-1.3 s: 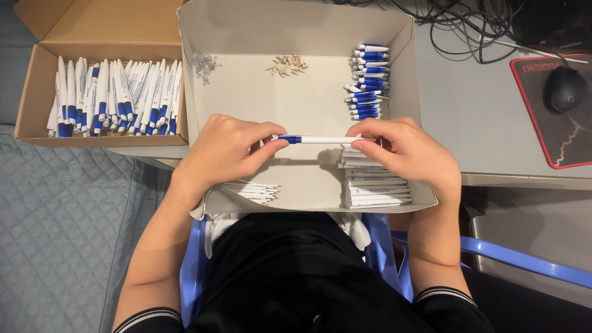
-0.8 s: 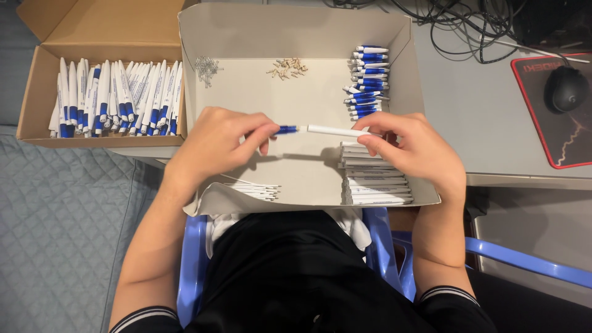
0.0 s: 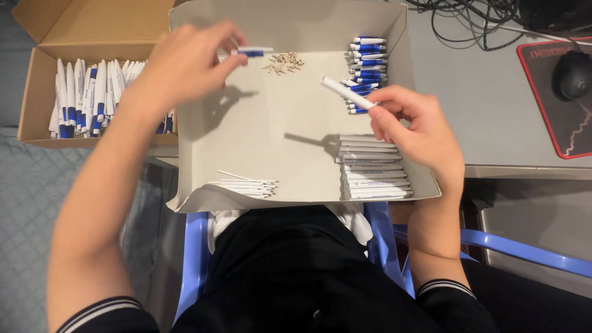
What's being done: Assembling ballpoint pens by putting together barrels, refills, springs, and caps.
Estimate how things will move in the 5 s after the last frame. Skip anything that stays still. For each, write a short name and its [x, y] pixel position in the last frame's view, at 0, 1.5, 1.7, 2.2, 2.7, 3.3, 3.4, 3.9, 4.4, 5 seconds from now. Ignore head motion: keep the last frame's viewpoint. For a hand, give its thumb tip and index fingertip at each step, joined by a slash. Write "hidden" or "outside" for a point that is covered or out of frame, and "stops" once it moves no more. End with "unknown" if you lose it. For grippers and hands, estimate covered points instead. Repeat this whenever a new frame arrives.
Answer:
blue pen cap with white clip: [252, 53] [377, 64] hidden hidden hidden hidden hidden hidden hidden hidden
white pen barrel: [352, 95] [366, 79] [359, 84] [353, 91] [343, 132] [353, 142] stops
thin white ink refill: hidden hidden hidden hidden hidden hidden hidden [307, 143] [281, 151] [255, 176]
left hand: [240, 56]/[240, 47] [353, 59]/[354, 59] [351, 63]/[346, 64] [323, 81]/[329, 72] [310, 141]/[283, 139] [319, 142]/[297, 142] [316, 141]/[295, 142] [267, 137]/[248, 147] [224, 143]/[218, 155] [215, 158]/[203, 164]
right hand: [372, 110]/[365, 108] [386, 97]/[378, 98] [382, 100]/[373, 100] [374, 107]/[369, 105] [352, 136]/[345, 131] [350, 147]/[342, 141] stops

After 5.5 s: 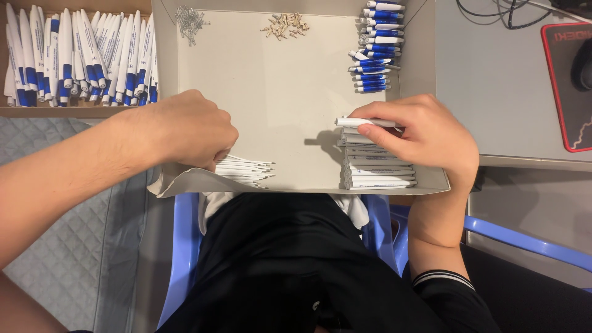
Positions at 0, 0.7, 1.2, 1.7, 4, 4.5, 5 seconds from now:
left hand: [195, 150]/[190, 157] [329, 129]/[309, 120] [327, 125]/[306, 122] [328, 121]/[306, 119] unknown
right hand: [362, 127]/[352, 125] [361, 129]/[352, 126] [361, 129]/[352, 125] [361, 130]/[352, 124] [379, 177]/[380, 175] [442, 186]/[440, 165] unknown

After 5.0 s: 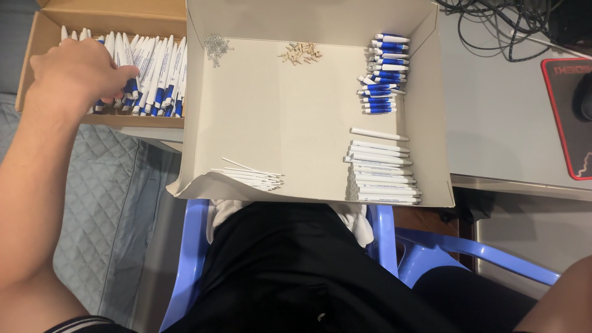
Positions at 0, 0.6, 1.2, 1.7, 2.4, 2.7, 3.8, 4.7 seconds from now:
blue pen cap with white clip: hidden hidden hidden [119, 64] [232, 103] [298, 126] [296, 135] [296, 136]
white pen barrel with print: hidden hidden hidden [98, 16] [336, 138] [345, 129] [342, 137] [341, 137]
left hand: [134, 67]/[111, 103] [135, 61]/[120, 95] [140, 59]/[126, 87] [113, 33]/[106, 52] [306, 143]/[305, 130] [277, 148]/[288, 122] [287, 149]/[292, 136] [288, 148]/[299, 127]

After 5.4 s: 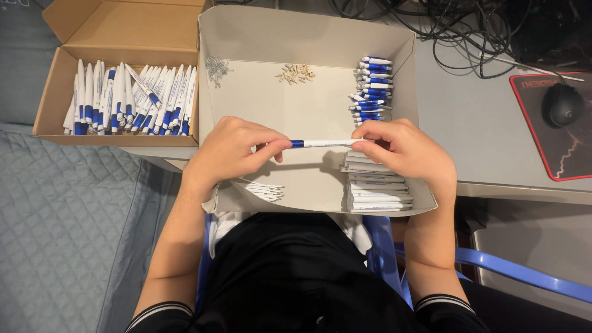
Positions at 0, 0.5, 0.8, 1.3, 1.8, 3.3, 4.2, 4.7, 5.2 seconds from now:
left hand: [284, 142]/[287, 154] [286, 147]/[296, 134] [284, 144]/[293, 143] [287, 149]/[295, 131] [287, 149]/[294, 140] [283, 145]/[291, 146] [284, 147]/[292, 142] [283, 146]/[290, 148] [285, 151]/[295, 137]
right hand: [357, 143]/[356, 149] [358, 136]/[363, 157] [358, 138]/[361, 154] [359, 140]/[355, 148] [358, 135]/[369, 157] [359, 143]/[359, 149] [358, 137]/[365, 157] [359, 147]/[358, 142] [362, 138]/[360, 146]

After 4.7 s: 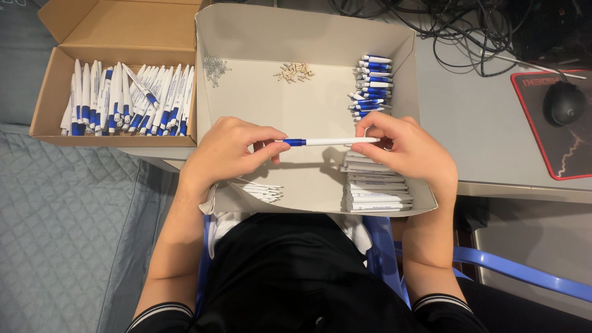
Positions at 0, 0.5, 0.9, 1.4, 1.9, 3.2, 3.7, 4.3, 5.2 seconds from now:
blue pen cap with white clip: [294, 142] [296, 139] [296, 141] [296, 141] [295, 140] [284, 120] [266, 115] [244, 112] [268, 97]
white pen barrel with print: [340, 141] [341, 139] [340, 141] [342, 140] [340, 140] [350, 131] [362, 119] [388, 106] [384, 110]
left hand: [282, 145]/[289, 148] [284, 151]/[294, 137] [282, 145]/[291, 146] [280, 141]/[283, 155] [283, 147]/[293, 138] [263, 120]/[277, 124] [246, 115]/[259, 116] [223, 112]/[237, 116] [250, 105]/[264, 98]
right hand: [359, 147]/[358, 142] [362, 137]/[360, 146] [360, 138]/[360, 153] [360, 144]/[357, 140] [360, 136]/[360, 152] [371, 134]/[362, 140] [385, 126]/[375, 130] [410, 117]/[398, 123] [408, 119]/[397, 126]

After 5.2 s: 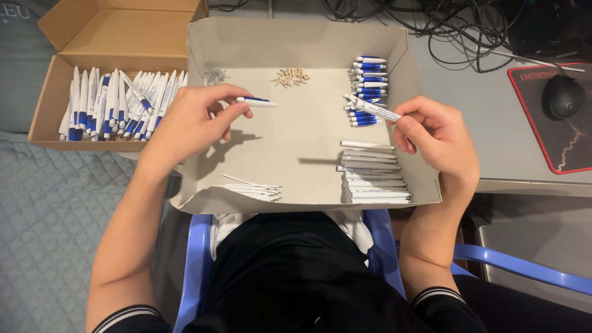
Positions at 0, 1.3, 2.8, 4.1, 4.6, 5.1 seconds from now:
blue pen cap with white clip: [256, 101] [354, 46] [369, 65] stops
white pen barrel with print: [376, 110] [347, 128] [333, 148] [342, 149] [343, 147] [344, 142]
thin white ink refill: hidden hidden [301, 154] [303, 154] [290, 157] [267, 174]
left hand: [242, 108]/[256, 101] [336, 48]/[334, 46] [301, 158]/[299, 160] [277, 157]/[271, 165] [256, 161]/[238, 169] [237, 171]/[222, 178]
right hand: [399, 118]/[389, 125] [370, 133]/[370, 139] [358, 144]/[352, 153] [359, 144]/[351, 151] [361, 141]/[355, 153] [362, 137]/[356, 150]

